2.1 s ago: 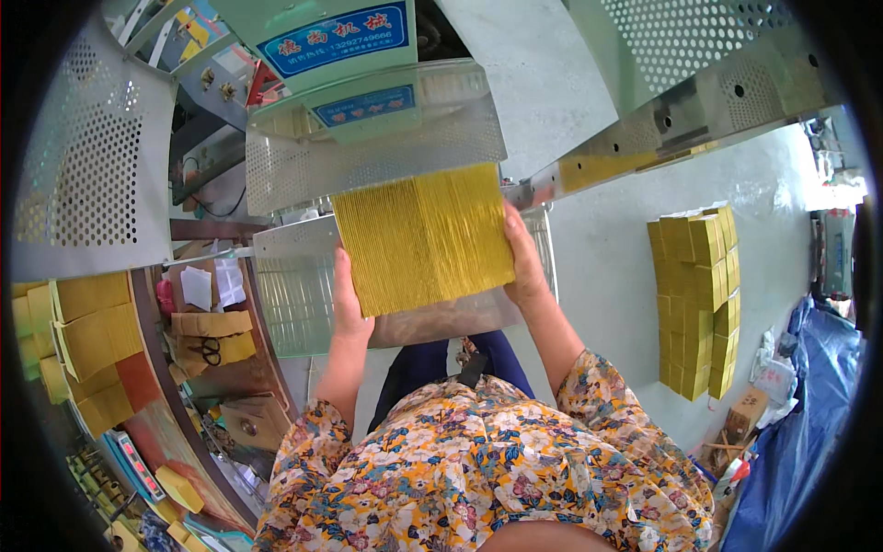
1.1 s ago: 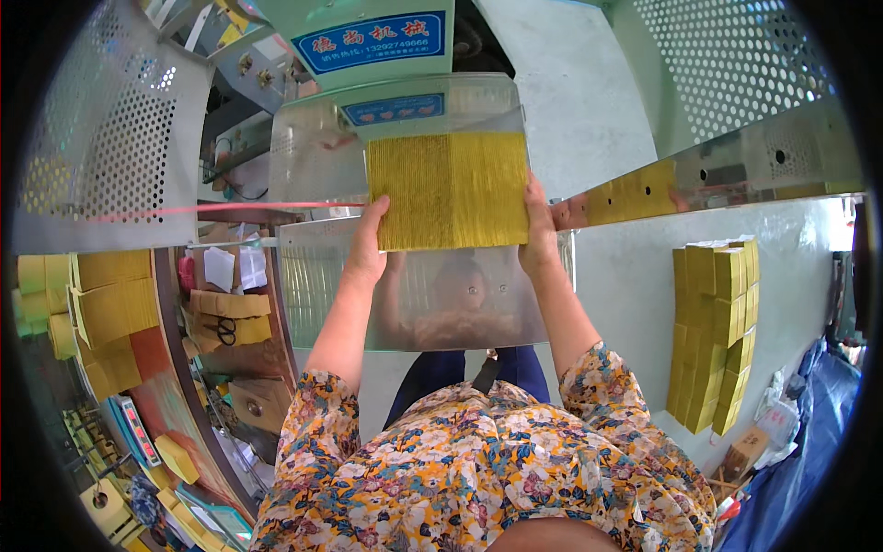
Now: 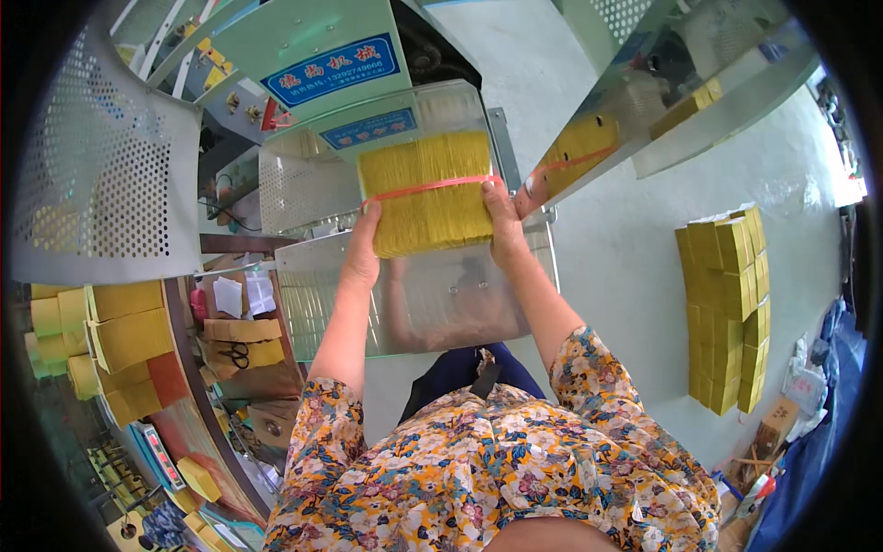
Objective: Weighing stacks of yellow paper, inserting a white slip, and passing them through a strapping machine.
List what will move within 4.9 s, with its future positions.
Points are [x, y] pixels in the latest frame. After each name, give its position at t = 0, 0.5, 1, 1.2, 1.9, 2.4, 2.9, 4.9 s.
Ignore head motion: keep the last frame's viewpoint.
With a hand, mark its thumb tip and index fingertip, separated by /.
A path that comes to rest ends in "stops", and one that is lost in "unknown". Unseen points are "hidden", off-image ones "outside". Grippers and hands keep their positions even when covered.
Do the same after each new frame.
stack of yellow paper: [429, 192] [420, 279] [419, 277] [483, 333] [692, 448] [748, 392] [755, 345] [754, 328]
left hand: [369, 203]/[388, 192] [362, 298]/[363, 300] [367, 280]/[381, 272] [406, 309]/[422, 300] [700, 406]/[689, 409] [753, 365]/[745, 355] [752, 328]/[745, 323] [679, 367]/[667, 359]
right hand: [485, 185]/[481, 169] [496, 258]/[487, 252] [491, 254]/[487, 249] [535, 317]/[529, 306] [683, 459]/[682, 449] [734, 411]/[732, 403] [746, 364]/[742, 359] [696, 354]/[696, 347]

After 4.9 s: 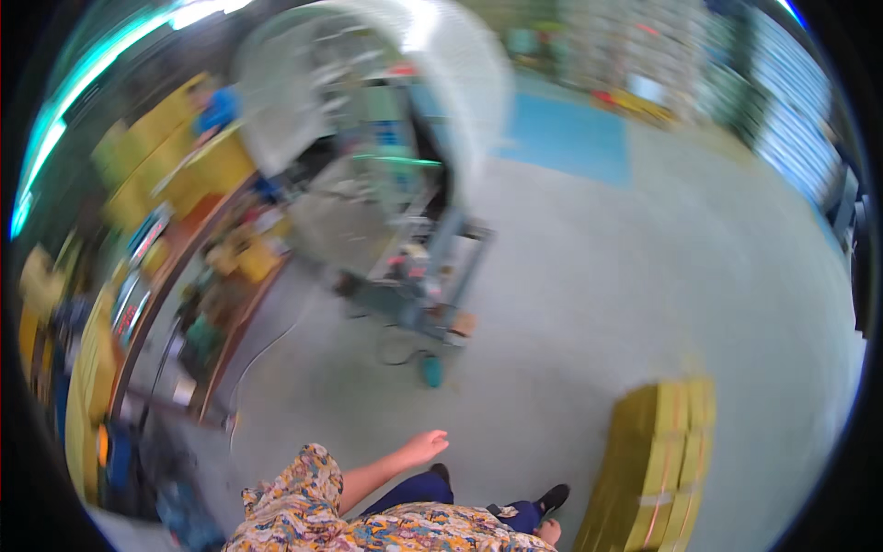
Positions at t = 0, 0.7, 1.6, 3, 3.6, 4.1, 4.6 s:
left hand: [445, 445]/[443, 435] [272, 386]/[274, 385] [131, 283]/[134, 286] stops
right hand: [544, 518]/[550, 512] [403, 371]/[399, 372] [169, 281]/[168, 287] [137, 282]/[135, 285] stops

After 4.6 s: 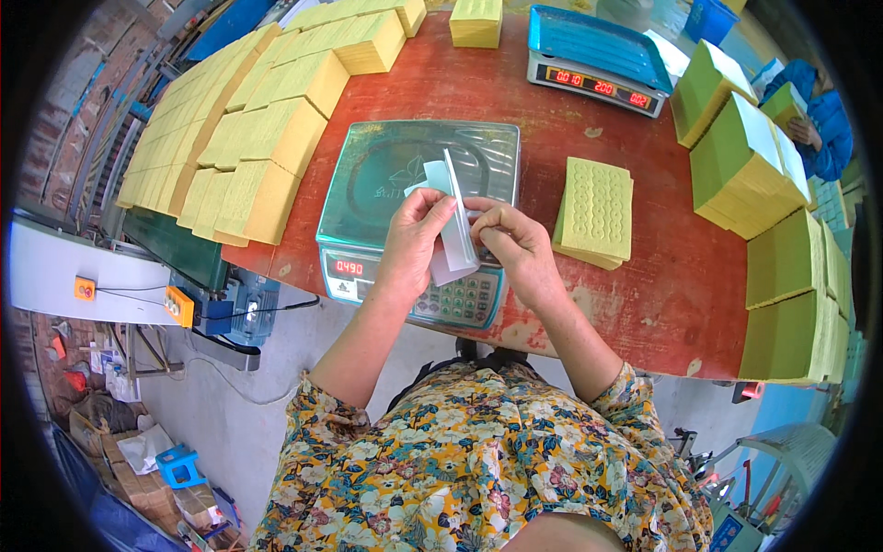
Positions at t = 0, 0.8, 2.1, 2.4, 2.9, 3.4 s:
right hand: [487, 233]/[476, 234] [471, 215]/[468, 203] [463, 214]/[471, 214] [463, 214]/[471, 214] [467, 213]/[468, 216] [460, 215]/[464, 214]

